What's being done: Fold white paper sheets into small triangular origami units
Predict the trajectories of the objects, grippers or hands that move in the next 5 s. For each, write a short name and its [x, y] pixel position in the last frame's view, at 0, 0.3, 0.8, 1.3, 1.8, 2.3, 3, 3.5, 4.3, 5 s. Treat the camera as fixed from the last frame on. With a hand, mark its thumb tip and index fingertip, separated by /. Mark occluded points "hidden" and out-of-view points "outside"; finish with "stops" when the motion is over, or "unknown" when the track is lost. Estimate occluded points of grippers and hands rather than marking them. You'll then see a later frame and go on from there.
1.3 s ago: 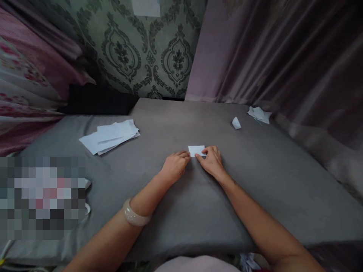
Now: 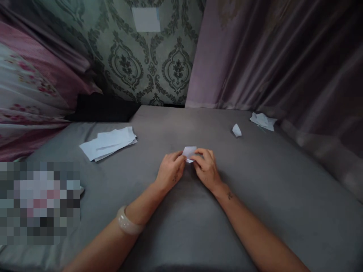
small folded white paper: [189, 153] [185, 154] [181, 157] [180, 154] [181, 154] [181, 153] [181, 153] [181, 153] [182, 154] [184, 161]
left hand: [182, 162]/[187, 159] [179, 165]/[184, 153] [175, 168]/[177, 156] [180, 164]/[182, 167] [179, 161]/[180, 164] [179, 161]/[179, 163] [177, 160]/[178, 161] [178, 162]/[186, 158] [178, 161]/[172, 151] [180, 167]/[183, 166]
right hand: [195, 160]/[189, 158] [194, 162]/[187, 162] [194, 166]/[184, 163] [190, 162]/[186, 162] [188, 156]/[189, 160] [188, 156]/[190, 159] [188, 156]/[190, 159] [188, 157]/[192, 159] [180, 170]/[181, 160] [191, 165]/[184, 164]

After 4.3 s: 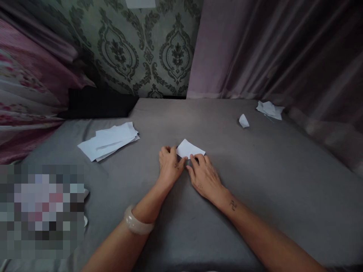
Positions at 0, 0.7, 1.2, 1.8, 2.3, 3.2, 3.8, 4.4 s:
small folded white paper: [188, 150] [191, 157] [194, 159] [197, 156] [198, 156] [196, 155] [196, 154] [192, 156]
left hand: [184, 157]/[177, 146] [188, 163]/[190, 162] [189, 172]/[194, 165] [195, 164]/[196, 165] [194, 160]/[192, 160] [191, 157]/[190, 159] [191, 157]/[190, 159] [206, 179]/[197, 163]
right hand: [188, 166]/[189, 156] [200, 160]/[191, 159] [204, 167]/[195, 165] [210, 171]/[199, 170] [213, 171]/[199, 167] [198, 163]/[198, 166] [198, 164]/[194, 165] [199, 164]/[194, 166]

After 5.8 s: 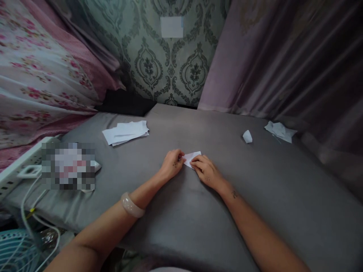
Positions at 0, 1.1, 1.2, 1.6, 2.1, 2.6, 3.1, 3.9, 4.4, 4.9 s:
left hand: [184, 159]/[185, 157] [187, 156]/[188, 157] [187, 156]/[188, 157] [187, 157]/[188, 159] [180, 161]/[184, 164] [184, 169]/[188, 167] [187, 156]/[186, 151] [189, 160]/[188, 161] [187, 155]/[185, 156] [186, 158]/[184, 160]
right hand: [193, 166]/[188, 166] [192, 158]/[192, 157] [193, 158]/[192, 158] [196, 159]/[191, 160] [202, 163]/[194, 165] [194, 166]/[192, 164] [197, 157]/[196, 152] [197, 159]/[195, 159] [200, 155]/[199, 158] [199, 160]/[198, 163]

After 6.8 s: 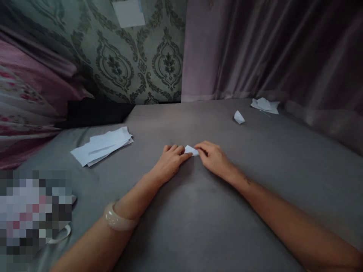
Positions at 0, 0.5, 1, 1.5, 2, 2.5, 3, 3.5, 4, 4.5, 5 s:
small folded white paper: [191, 151] [187, 151] [187, 151] [188, 151] [193, 152] [193, 142] [200, 149] [192, 151] [190, 143] stops
left hand: [184, 158]/[193, 155] [176, 162]/[181, 158] [174, 164]/[183, 155] [173, 166]/[183, 159] [188, 157]/[187, 154] [188, 149]/[186, 151] [195, 149]/[195, 151] [191, 142]/[192, 143] [188, 141]/[191, 139] [190, 141]/[193, 138] [192, 142]/[195, 138]
right hand: [201, 149]/[193, 150] [188, 164]/[182, 155] [187, 164]/[182, 156] [199, 158]/[196, 158] [208, 147]/[200, 144] [208, 148]/[200, 142] [199, 144]/[198, 141] [195, 147]/[199, 140] [196, 148]/[189, 143] [197, 147]/[188, 138] [193, 141]/[190, 142]

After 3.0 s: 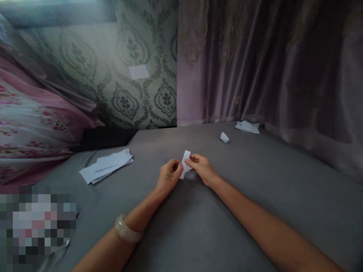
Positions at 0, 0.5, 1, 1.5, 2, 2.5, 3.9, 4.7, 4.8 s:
small folded white paper: [186, 164] [179, 166] [177, 159] [177, 162] [177, 160] [178, 164] [179, 168] [178, 175] [177, 175]
left hand: [182, 164]/[183, 167] [177, 158]/[179, 159] [175, 157]/[178, 156] [176, 157]/[180, 155] [177, 158]/[181, 155] [178, 158]/[181, 157] [177, 158]/[178, 158] [174, 162]/[175, 163] [174, 162]/[175, 163]
right hand: [185, 160]/[185, 157] [181, 162]/[185, 156] [181, 163]/[175, 159] [182, 162]/[175, 155] [178, 157]/[176, 158] [180, 157]/[177, 160] [178, 157]/[178, 160] [176, 163]/[175, 162] [178, 163]/[174, 163]

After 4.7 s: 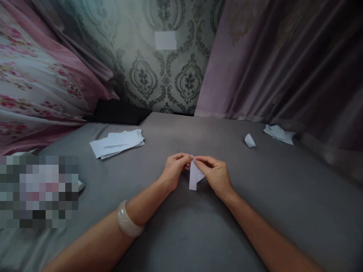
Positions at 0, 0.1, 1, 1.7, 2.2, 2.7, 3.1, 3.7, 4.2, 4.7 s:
small folded white paper: [195, 175] [194, 175] [189, 176] [197, 177] [199, 177] [210, 174] [198, 156] [197, 163] [198, 158] [199, 164]
left hand: [193, 158]/[193, 160] [192, 159]/[193, 160] [194, 156]/[191, 162] [200, 160]/[197, 163] [199, 159]/[197, 161] [200, 170]/[210, 167] [200, 160]/[200, 160] [196, 154]/[194, 153] [196, 153]/[196, 153] [199, 156]/[200, 154]
right hand: [196, 160]/[193, 159] [197, 161]/[192, 160] [196, 168]/[187, 162] [196, 162]/[195, 165] [197, 163]/[196, 165] [202, 160]/[204, 161] [212, 150]/[208, 157] [200, 161]/[199, 158] [202, 161]/[199, 159] [203, 159]/[201, 154]

